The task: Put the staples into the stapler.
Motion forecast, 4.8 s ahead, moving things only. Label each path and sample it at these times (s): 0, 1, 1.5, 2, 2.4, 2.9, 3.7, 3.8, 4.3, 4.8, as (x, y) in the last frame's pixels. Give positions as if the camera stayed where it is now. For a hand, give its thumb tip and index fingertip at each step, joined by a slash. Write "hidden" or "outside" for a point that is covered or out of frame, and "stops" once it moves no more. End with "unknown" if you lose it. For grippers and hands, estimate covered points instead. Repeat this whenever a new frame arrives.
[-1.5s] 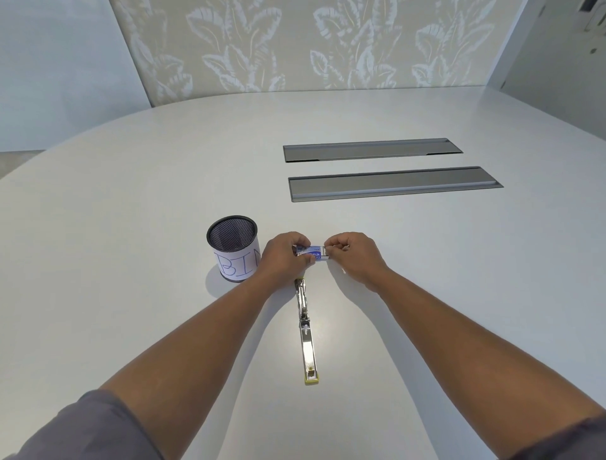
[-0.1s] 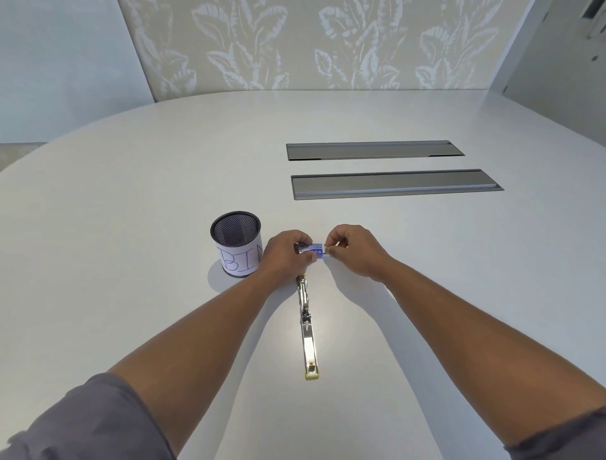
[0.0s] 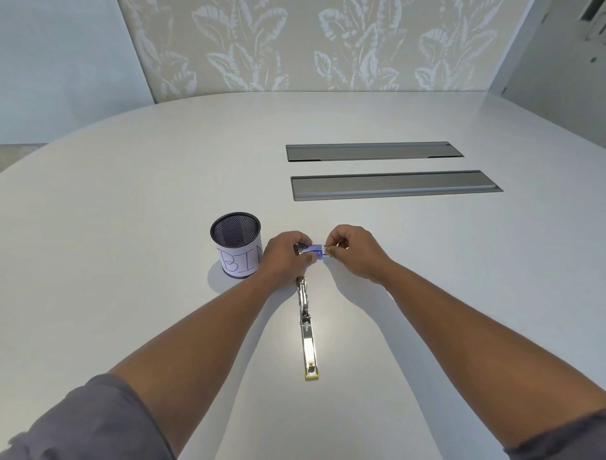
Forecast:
right hand: (331, 249)/(329, 251) (331, 265)/(326, 262) (332, 257)/(327, 247) (327, 256)/(325, 252) (330, 254)/(323, 254) (329, 255)/(326, 254) (328, 257)/(323, 255) (328, 257)/(323, 255) (330, 256)/(326, 254) (327, 273)/(321, 264)

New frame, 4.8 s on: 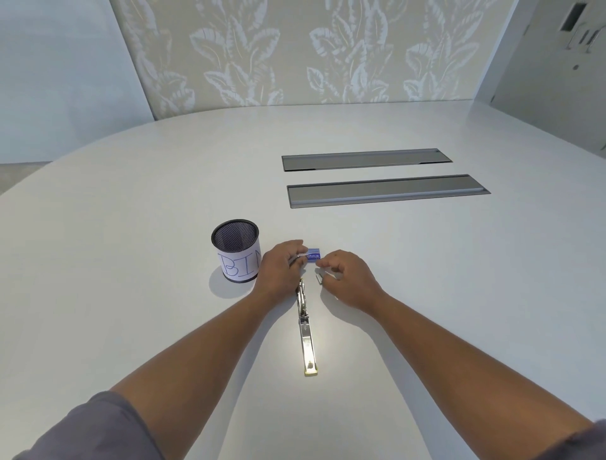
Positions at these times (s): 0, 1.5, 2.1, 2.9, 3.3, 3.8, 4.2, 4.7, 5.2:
strip of staples: (319, 278) hidden hidden hidden hidden hidden (281, 277) hidden hidden
left hand: (298, 260)/(304, 251) (295, 279)/(297, 279) (292, 281)/(296, 274) (293, 285)/(298, 281) (293, 283)/(297, 279) (294, 286)/(297, 283) (297, 288)/(295, 271) (293, 291)/(292, 271) (289, 281)/(293, 274)
right hand: (323, 275)/(317, 267) (317, 294)/(307, 296) (298, 310)/(301, 307) (300, 303)/(305, 298) stops

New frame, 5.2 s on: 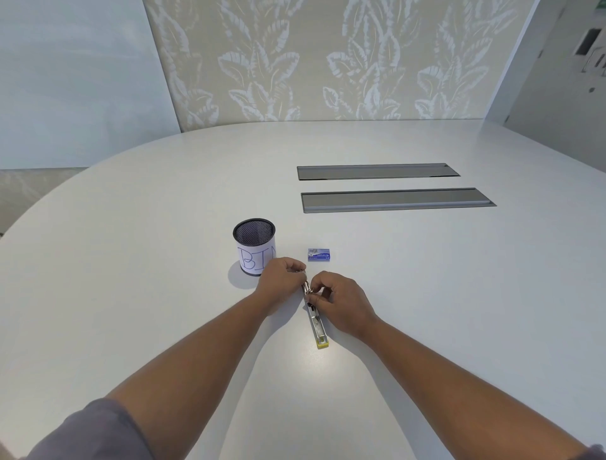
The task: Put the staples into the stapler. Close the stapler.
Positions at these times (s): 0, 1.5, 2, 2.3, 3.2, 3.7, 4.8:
metal stapler with yellow tips: (313, 312) (314, 317) (316, 317) (313, 308) (319, 289) (308, 282) (315, 272)
left hand: (300, 276)/(304, 270) (299, 278)/(306, 276) (299, 277)/(306, 276) (297, 276)/(305, 275) (313, 267)/(317, 269) (302, 266)/(303, 269) (300, 253)/(319, 271)
right hand: (309, 297)/(315, 293) (310, 290)/(309, 297) (305, 293)/(314, 301) (306, 303)/(311, 298) (314, 288)/(319, 262) (328, 296)/(319, 280) (303, 282)/(307, 263)

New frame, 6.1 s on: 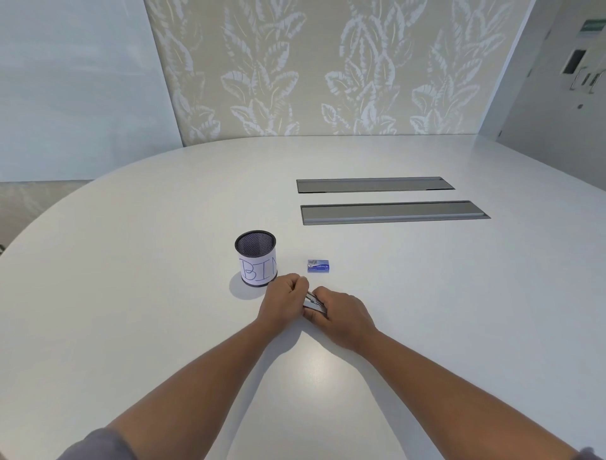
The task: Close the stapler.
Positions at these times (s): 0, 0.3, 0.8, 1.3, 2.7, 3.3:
left hand: (302, 282)/(295, 297) (306, 274)/(298, 298) (300, 287)/(302, 296) (298, 286)/(300, 295) (303, 309)/(302, 288) (301, 309)/(300, 286)
right hand: (304, 306)/(322, 309) (304, 306)/(323, 309) (303, 309)/(323, 311) (301, 308)/(320, 308) (310, 301)/(310, 291) (327, 309)/(320, 284)

